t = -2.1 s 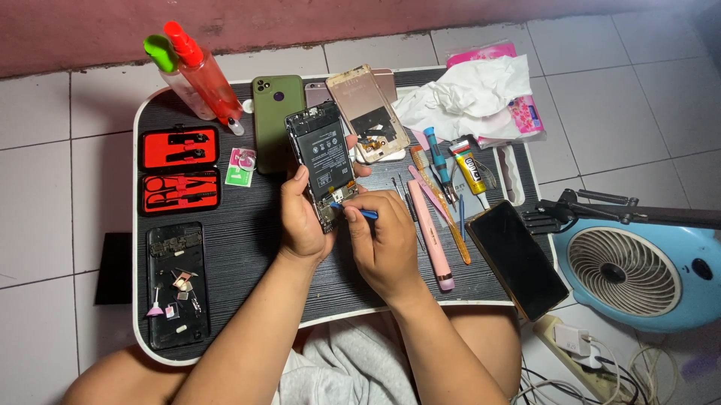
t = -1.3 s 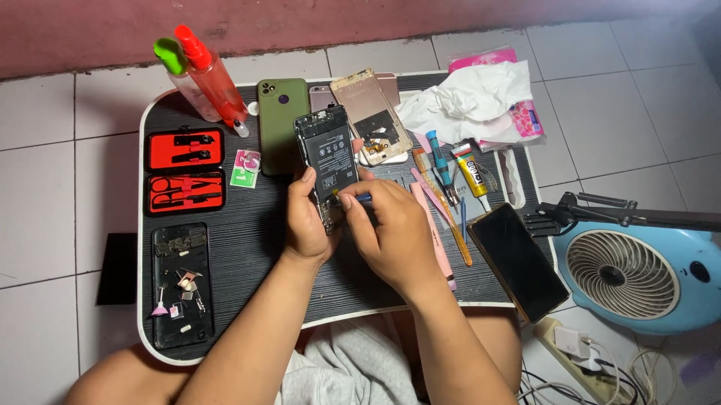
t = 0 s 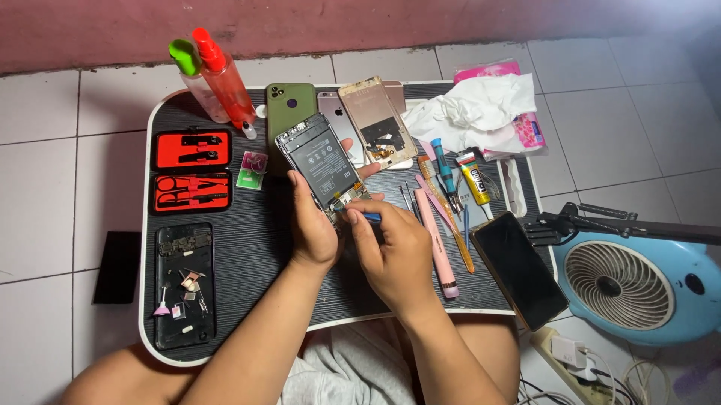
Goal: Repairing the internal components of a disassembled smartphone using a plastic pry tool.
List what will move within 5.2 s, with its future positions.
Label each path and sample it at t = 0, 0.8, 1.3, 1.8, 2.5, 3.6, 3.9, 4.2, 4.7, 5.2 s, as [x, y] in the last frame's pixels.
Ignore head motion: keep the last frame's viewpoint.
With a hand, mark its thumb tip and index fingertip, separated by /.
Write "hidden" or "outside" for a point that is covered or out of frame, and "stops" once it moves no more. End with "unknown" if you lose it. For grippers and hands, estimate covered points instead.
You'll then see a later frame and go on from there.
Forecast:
left hand: [286, 172]/[324, 140] [281, 176]/[319, 140] [292, 169]/[332, 141] [294, 165]/[342, 141] [297, 165]/[345, 142] [294, 166]/[345, 143] [295, 167]/[344, 145] [293, 169]/[346, 145] [286, 168]/[344, 143] [283, 167]/[343, 140]
right hand: [353, 214]/[348, 209] [358, 219]/[349, 215] [361, 216]/[352, 212] [372, 214]/[358, 207] [367, 214]/[355, 211] [370, 214]/[357, 210] [364, 217]/[353, 212] [378, 212]/[365, 206] [362, 217]/[355, 211] [360, 216]/[354, 212]

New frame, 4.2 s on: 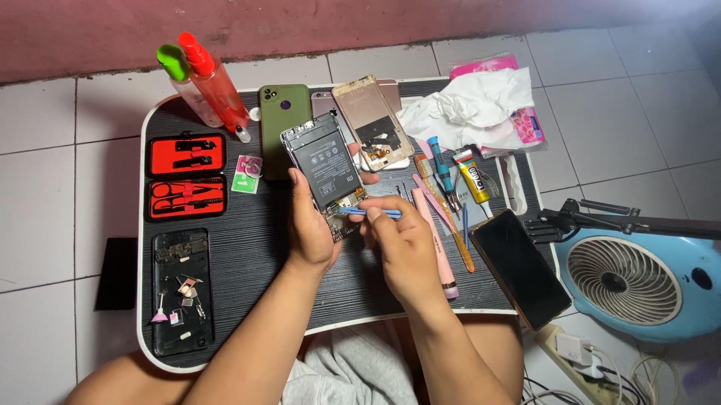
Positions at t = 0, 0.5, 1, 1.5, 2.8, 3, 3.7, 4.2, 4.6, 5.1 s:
opened smartphone with exposed battery: [322, 173] [324, 176] [323, 176] [326, 173] [328, 170] [326, 169] [329, 171] [334, 172] [333, 167] [337, 165]
right hand: [375, 214]/[362, 208] [359, 219]/[352, 214] [357, 218]/[350, 214] [362, 216]/[353, 213] [367, 217]/[364, 210] [365, 217]/[363, 208] [365, 217]/[365, 210] [376, 208]/[365, 208] [374, 207]/[367, 204] [368, 206]/[363, 205]

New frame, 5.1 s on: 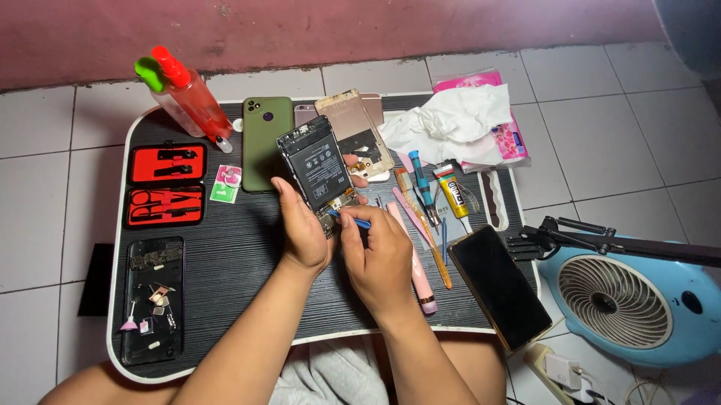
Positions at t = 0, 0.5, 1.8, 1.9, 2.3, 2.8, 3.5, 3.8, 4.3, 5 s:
opened smartphone with exposed battery: [319, 174] [324, 175] [316, 176] [313, 177] [315, 176] [312, 174] [290, 168] [308, 171] [317, 179] [324, 178]
blue plastic pry tool: [350, 218] [352, 221] [392, 219] [376, 233] [358, 214] stops
blue plastic pry tool: [444, 240] [444, 240] hidden hidden hidden hidden [361, 216] [372, 224] [348, 229] [347, 224]
left hand: [267, 180]/[330, 150] [270, 180]/[341, 155] [258, 180]/[313, 142] [256, 183]/[312, 141] [256, 181]/[308, 137] [254, 179]/[308, 137] [226, 179]/[283, 137] [245, 179]/[314, 142] [257, 184]/[328, 155] [273, 192]/[331, 157]
right hand: [346, 217]/[343, 216] [344, 218]/[341, 217] [402, 238]/[400, 229] [375, 239]/[384, 223] [455, 238]/[459, 241] [439, 237]/[440, 240] [369, 227]/[358, 230] [367, 224]/[365, 211] [348, 224]/[343, 220] [336, 220]/[336, 217]

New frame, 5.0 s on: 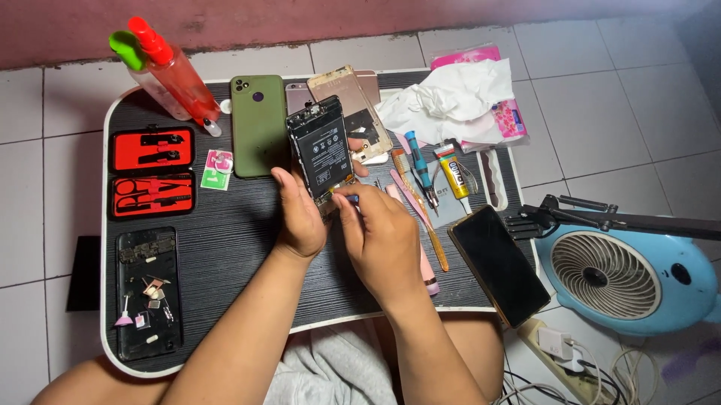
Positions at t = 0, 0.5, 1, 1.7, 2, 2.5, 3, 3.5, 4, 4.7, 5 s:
opened smartphone with exposed battery: [322, 155] [310, 156] [304, 154] [308, 153] [305, 153] [303, 154] [304, 152] [303, 154] [306, 154] [299, 154] [297, 154]
blue plastic pry tool: [351, 199] [341, 209] [365, 207] [364, 202] [368, 201] [367, 208] [359, 211] [352, 214] [329, 203] [359, 206] [359, 206]
left hand: [269, 171]/[329, 134] [253, 167]/[324, 133] [241, 163]/[316, 126] [247, 158]/[315, 128] [245, 161]/[315, 128] [245, 166]/[316, 131] [240, 163]/[310, 120] [242, 164]/[309, 121] [246, 168]/[312, 125] [240, 171]/[299, 120] [238, 170]/[293, 118]
right hand: [337, 198]/[337, 195] [333, 207]/[329, 204] [360, 208]/[355, 201] [365, 207]/[358, 193] [372, 205]/[371, 190] [377, 202]/[388, 188] [383, 199]/[371, 198] [350, 215]/[350, 202] [334, 207]/[331, 202] [401, 216]/[398, 211] [428, 220]/[426, 213]

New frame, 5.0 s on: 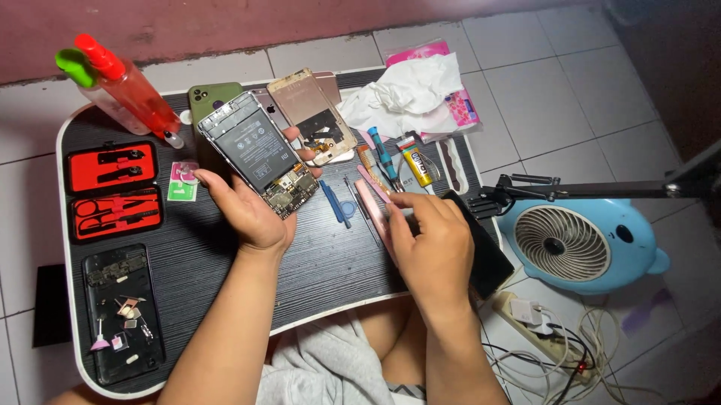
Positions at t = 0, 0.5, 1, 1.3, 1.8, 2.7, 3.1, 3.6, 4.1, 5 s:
opened smartphone with exposed battery: [257, 155] [270, 163] [272, 170] [272, 170] [270, 172] [271, 164] stops
thin metal tweezers: [360, 210] [360, 210] [360, 210] [359, 211] [356, 234] [304, 219] [302, 216] [302, 218] [312, 229] [308, 237]
left hand: [197, 175]/[250, 120] [208, 172]/[270, 134] [205, 176]/[281, 139] [207, 174]/[276, 139] [205, 178]/[268, 148] [203, 180]/[273, 146] [211, 183]/[278, 146] [216, 182]/[290, 146] [210, 181]/[284, 146] [210, 184]/[282, 149]
right hand: [392, 209]/[389, 202] [372, 253]/[374, 248] [368, 236]/[374, 233] [373, 243]/[385, 239] [380, 262]/[376, 251] [323, 237]/[316, 231] [324, 226]/[318, 222] [311, 225]/[316, 227] [321, 243]/[319, 240] [314, 252]/[313, 249]

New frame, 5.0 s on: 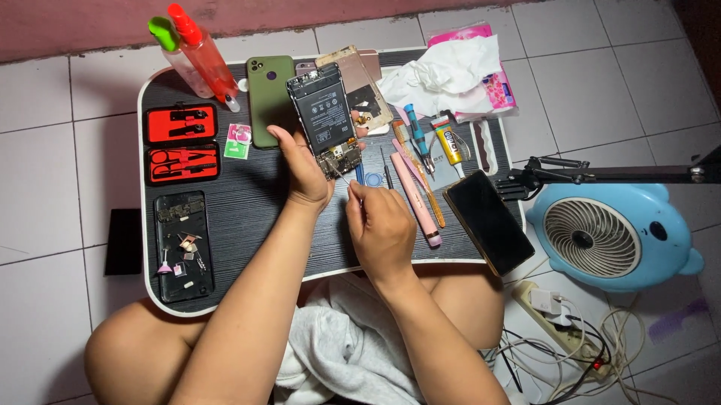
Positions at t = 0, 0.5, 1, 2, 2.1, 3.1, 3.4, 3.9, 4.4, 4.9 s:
opened smartphone with exposed battery: [323, 120] [324, 121] [323, 121] [330, 122] [329, 121] [328, 115] [321, 117] [316, 92] [310, 100] [312, 107]
thin metal tweezers: [347, 182] [344, 182] [343, 182] [420, 168] [420, 165] hidden hidden hidden hidden [410, 146]
left hand: [269, 129]/[330, 104] [269, 129]/[332, 104] [268, 127]/[329, 102] [330, 138]/[308, 98] [328, 137]/[309, 99] [326, 131]/[315, 88] [290, 116]/[305, 86] [267, 97]/[298, 78] [253, 89]/[288, 71] [299, 102]/[297, 73]
right hand: [352, 193]/[351, 190] [351, 195]/[349, 194] [350, 195]/[348, 194] [431, 179]/[433, 178] [430, 178]/[433, 177] [398, 162]/[398, 160] [380, 175]/[378, 184] [428, 162]/[429, 163] [423, 169]/[429, 174] [420, 167]/[430, 170]

